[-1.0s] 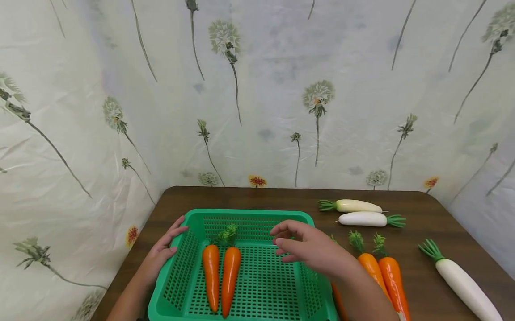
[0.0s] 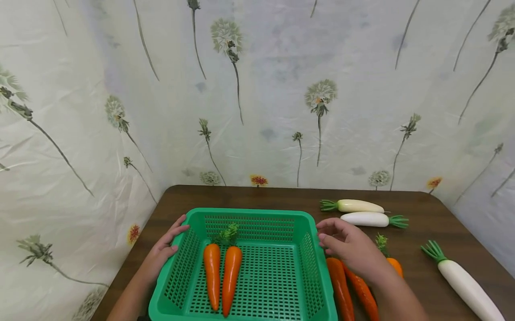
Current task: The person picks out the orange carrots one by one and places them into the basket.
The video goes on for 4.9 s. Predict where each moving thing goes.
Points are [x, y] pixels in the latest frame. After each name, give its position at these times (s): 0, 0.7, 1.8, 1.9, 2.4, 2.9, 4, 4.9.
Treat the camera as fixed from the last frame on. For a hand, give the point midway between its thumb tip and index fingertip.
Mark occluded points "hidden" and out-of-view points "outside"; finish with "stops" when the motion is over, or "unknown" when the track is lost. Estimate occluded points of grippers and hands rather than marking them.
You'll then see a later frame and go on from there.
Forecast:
right hand: [325, 228] [341, 237] [364, 243] [366, 243] [378, 248] [386, 250] [389, 259] [388, 260]

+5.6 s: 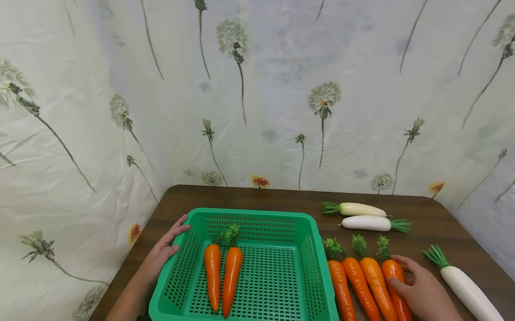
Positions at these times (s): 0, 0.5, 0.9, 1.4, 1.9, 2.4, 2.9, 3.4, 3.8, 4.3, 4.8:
dark orange carrot: [397, 286] [395, 284] [395, 284] [392, 284] [385, 282] [380, 285] [370, 286] [364, 289] [361, 281] [338, 272] [319, 265]
right hand: [391, 262] [391, 259] [390, 256] [389, 252] [385, 249] [378, 248] [371, 247] [366, 245] [360, 234] [344, 229] [327, 226]

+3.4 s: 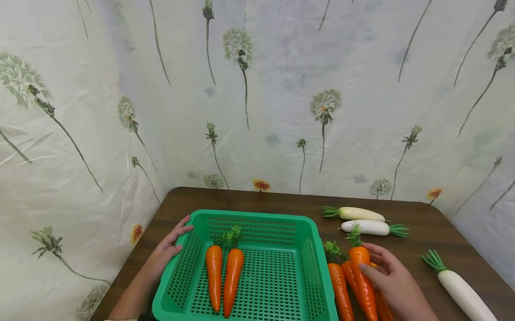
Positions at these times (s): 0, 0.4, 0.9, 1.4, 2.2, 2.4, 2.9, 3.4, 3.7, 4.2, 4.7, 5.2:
dark orange carrot: [363, 278] [358, 269] [339, 261] [322, 258] [296, 247] [292, 245] [276, 244] [265, 247] [261, 247] [260, 253] [257, 261] [256, 268]
right hand: [365, 248] [359, 237] [343, 232] [327, 228] [301, 219] [296, 219] [281, 218] [271, 222] [267, 223] [266, 229] [263, 238] [261, 244]

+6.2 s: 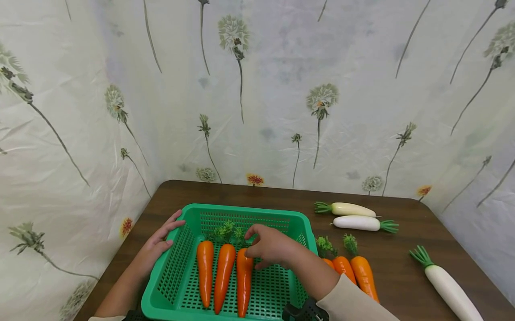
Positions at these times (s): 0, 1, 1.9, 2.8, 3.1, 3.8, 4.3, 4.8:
right hand: [255, 244] [259, 237] [277, 239] [306, 233] [315, 232] [326, 232] [332, 235] [338, 238]

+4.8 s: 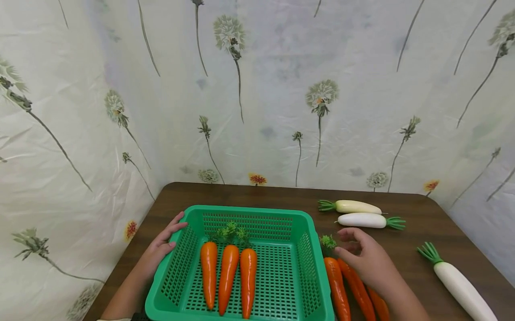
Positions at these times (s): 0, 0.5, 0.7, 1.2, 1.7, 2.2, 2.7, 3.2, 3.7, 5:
light orange carrot: [379, 303] [379, 303] [379, 303] [379, 303] [379, 303] [379, 303] [379, 303] [376, 290] stops
right hand: [342, 237] [348, 241] [353, 242] [364, 245] [369, 248] [369, 253] [368, 255] [369, 256] [369, 256] [366, 249]

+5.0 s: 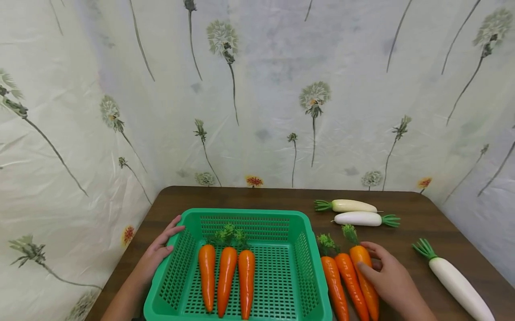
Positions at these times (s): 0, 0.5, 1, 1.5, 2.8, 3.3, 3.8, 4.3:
light orange carrot: [365, 279] [360, 277] [354, 275] [344, 273] [322, 253] [309, 253] [299, 252] [293, 247]
right hand: [363, 247] [358, 246] [354, 243] [349, 240] [327, 221] [314, 221] [301, 222] [294, 218]

